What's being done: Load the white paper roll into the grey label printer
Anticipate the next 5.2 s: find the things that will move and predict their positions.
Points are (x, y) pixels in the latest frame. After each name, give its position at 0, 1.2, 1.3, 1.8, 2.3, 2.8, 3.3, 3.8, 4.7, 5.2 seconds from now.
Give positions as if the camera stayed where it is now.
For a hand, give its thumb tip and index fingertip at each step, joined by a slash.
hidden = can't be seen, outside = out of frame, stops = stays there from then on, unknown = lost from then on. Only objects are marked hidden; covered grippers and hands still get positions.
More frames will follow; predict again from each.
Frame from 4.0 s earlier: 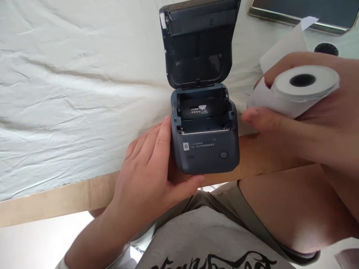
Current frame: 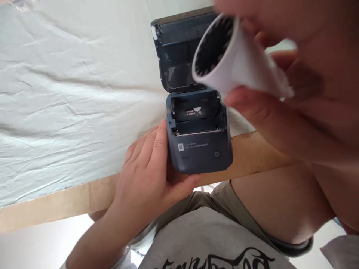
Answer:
white paper roll with wide black core: hidden (185, 118) (186, 118) (186, 120) (195, 126) (194, 128) (195, 132) (195, 147) stops
left hand: (196, 170)/(176, 116) (196, 174)/(180, 118) (196, 173)/(185, 123) (194, 170)/(186, 132) (191, 168)/(185, 135) (189, 168)/(193, 139) (187, 167)/(192, 147) (193, 171)/(194, 147) (190, 168)/(185, 127) (208, 177)/(173, 116)

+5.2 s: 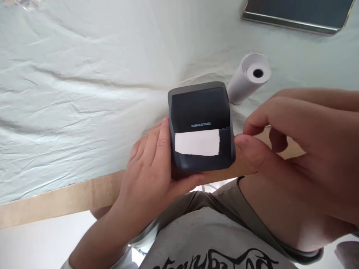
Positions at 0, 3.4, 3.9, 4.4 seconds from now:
white paper roll with wide black core: (197, 142) hidden hidden (303, 46)
left hand: (209, 175)/(175, 115) (208, 170)/(179, 114) stops

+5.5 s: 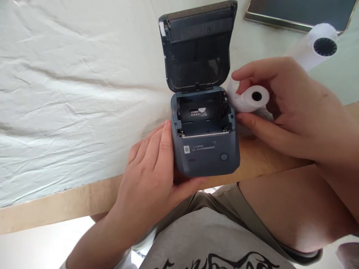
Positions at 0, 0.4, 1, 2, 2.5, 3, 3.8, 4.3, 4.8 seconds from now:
white paper roll with small core: (250, 99) (249, 97) (249, 98) (251, 98) (251, 95) (235, 99) (206, 107) (206, 114) (208, 128)
left hand: (209, 171)/(182, 114) (206, 170)/(179, 117) (207, 171)/(179, 117) (207, 172)/(177, 118) (208, 171)/(174, 121) (206, 173)/(178, 117) (206, 173)/(178, 116) (205, 171)/(177, 117) (208, 178)/(179, 118)
right hand: (256, 112)/(250, 74) (240, 115)/(233, 74) (237, 115)/(226, 84) (247, 112)/(221, 89) (247, 112)/(224, 83) unknown

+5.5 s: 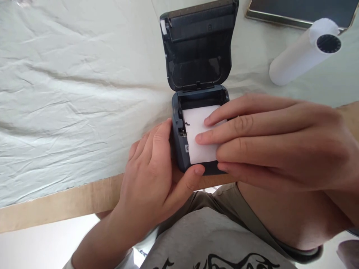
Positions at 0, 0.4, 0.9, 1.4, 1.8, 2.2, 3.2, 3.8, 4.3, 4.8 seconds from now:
white paper roll with small core: (205, 130) (205, 133) (206, 135) (209, 152) (214, 153) stops
left hand: (199, 162)/(179, 121) (193, 158)/(178, 121) (199, 167)/(177, 120) (198, 170)/(184, 121) (203, 180)/(200, 132) (200, 175)/(198, 132) (206, 171)/(173, 107) (208, 169)/(169, 103) (210, 162)/(189, 107) (206, 165)/(179, 116)
right hand: (213, 161)/(230, 163) (213, 184)/(217, 164) (222, 113)/(222, 75) (227, 102)/(212, 58) (214, 119)/(200, 88) (206, 124)/(196, 95) (214, 123)/(202, 93) (220, 116)/(207, 56) (221, 149)/(206, 73) (220, 132)/(206, 69)

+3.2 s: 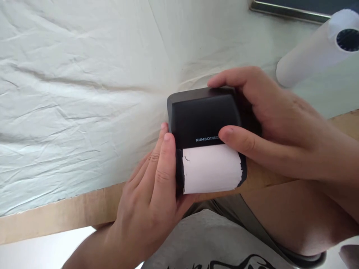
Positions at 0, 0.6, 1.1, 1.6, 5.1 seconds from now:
left hand: (207, 182)/(170, 122) (210, 180)/(165, 113) (212, 172)/(189, 116) (207, 174)/(178, 122) (208, 176)/(179, 125)
right hand: (217, 133)/(203, 97) (225, 127)/(210, 55) (226, 165)/(208, 75) (225, 145)/(209, 71) unknown

